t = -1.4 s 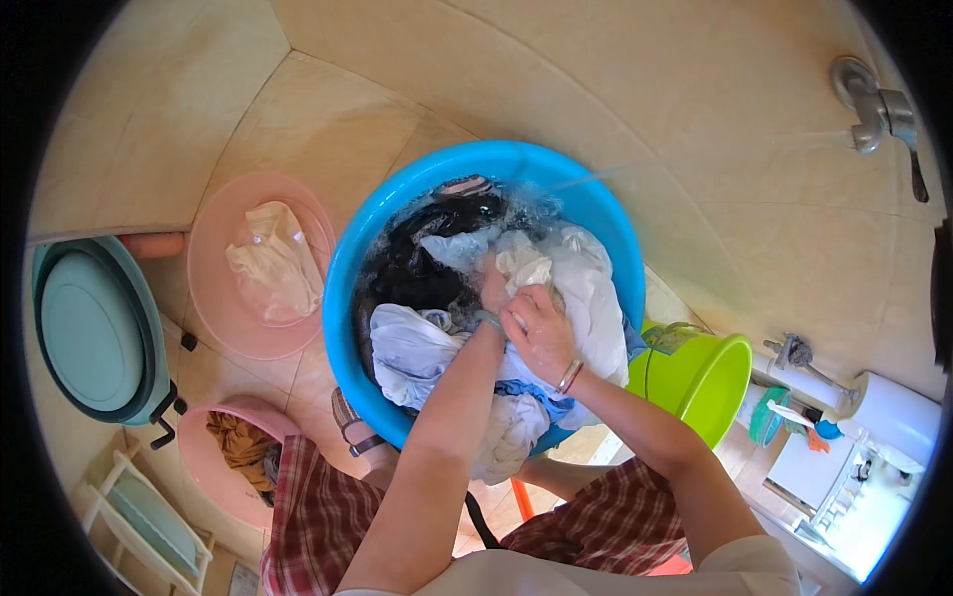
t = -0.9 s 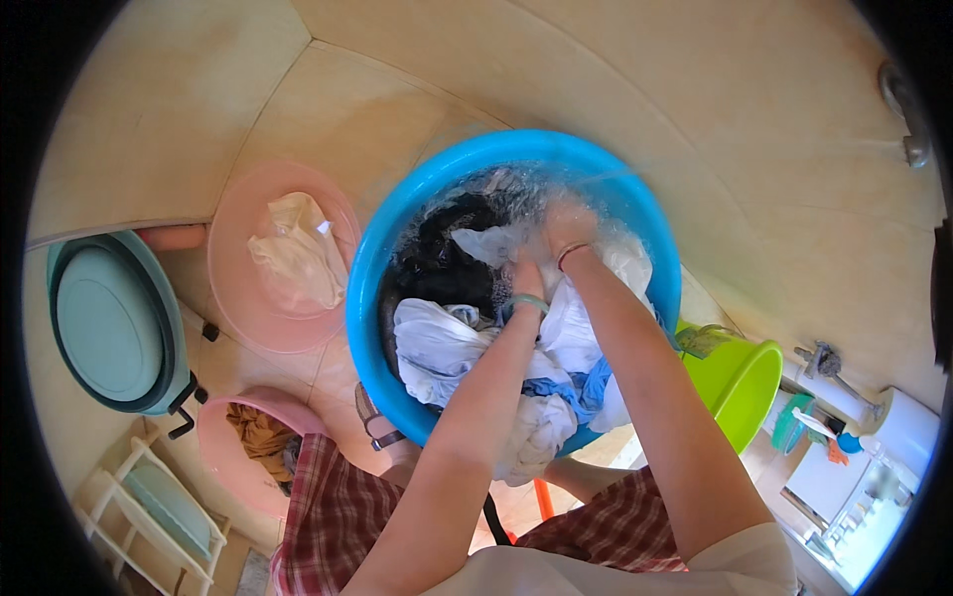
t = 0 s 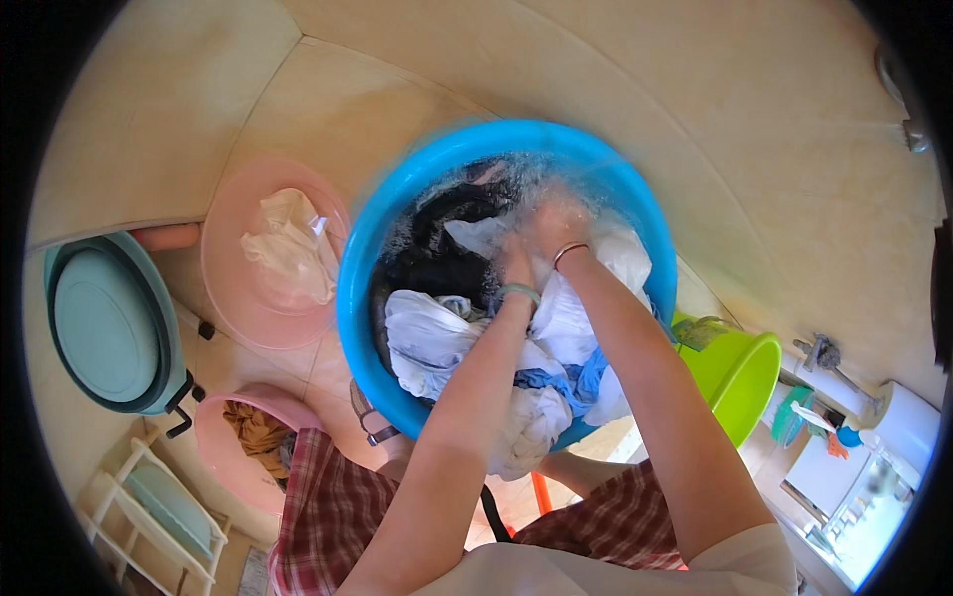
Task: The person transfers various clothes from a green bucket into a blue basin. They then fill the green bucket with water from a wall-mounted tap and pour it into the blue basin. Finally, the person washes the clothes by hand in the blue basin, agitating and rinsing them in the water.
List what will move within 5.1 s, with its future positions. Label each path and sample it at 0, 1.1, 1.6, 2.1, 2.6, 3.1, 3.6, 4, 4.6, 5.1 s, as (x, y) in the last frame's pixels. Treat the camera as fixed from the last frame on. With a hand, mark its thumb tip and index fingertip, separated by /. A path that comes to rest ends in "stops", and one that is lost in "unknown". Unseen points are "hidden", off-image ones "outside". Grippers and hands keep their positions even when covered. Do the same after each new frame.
cream-colored garment: (536, 243) (543, 244) (550, 239) (546, 237) (551, 240) (550, 241) (542, 243) (558, 230) (527, 246) (516, 237)
left hand: (529, 228)/(518, 229) (514, 228)/(520, 233) (523, 243)/(546, 226) (516, 225)/(525, 226) (547, 249)/(535, 231) (519, 233)/(523, 236) (538, 242)/(550, 240) (520, 234)/(523, 232) (526, 245)/(527, 228) (491, 234)/(487, 232)
right hand: (532, 202)/(538, 198) (541, 202)/(550, 199) (522, 279)/(530, 281) (549, 185)/(554, 192) (529, 276)/(533, 268) (565, 199)/(572, 200) (508, 283)/(513, 280) (497, 205)/(505, 201) (512, 291)/(521, 273) (524, 206)/(535, 206)

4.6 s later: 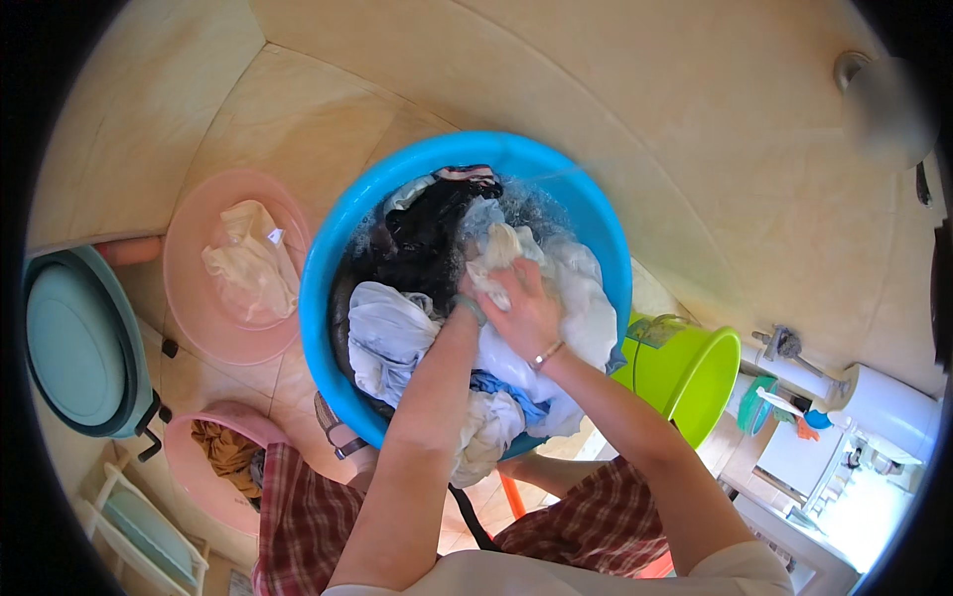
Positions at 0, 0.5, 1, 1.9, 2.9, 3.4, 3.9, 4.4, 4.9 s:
cream-colored garment: (505, 253) (493, 245) (536, 255) (524, 247) (695, 256) (537, 226) (526, 223) (549, 248) (627, 288)
left hand: (503, 253)/(504, 237) (468, 241)/(464, 239) (503, 248)/(516, 248) (507, 243)/(509, 237) (544, 187)/(532, 185) (523, 252)/(528, 223) (522, 240)/(524, 222) (502, 294)/(500, 262) (704, 265)/(702, 262)
right hand: (490, 296)/(499, 278) (503, 215)/(513, 216) (501, 294)/(506, 290) (536, 203)/(539, 198) (821, 280)/(816, 270) (537, 252)/(556, 221) (527, 230)/(542, 213) (593, 238)/(582, 238) (589, 301)/(607, 261)

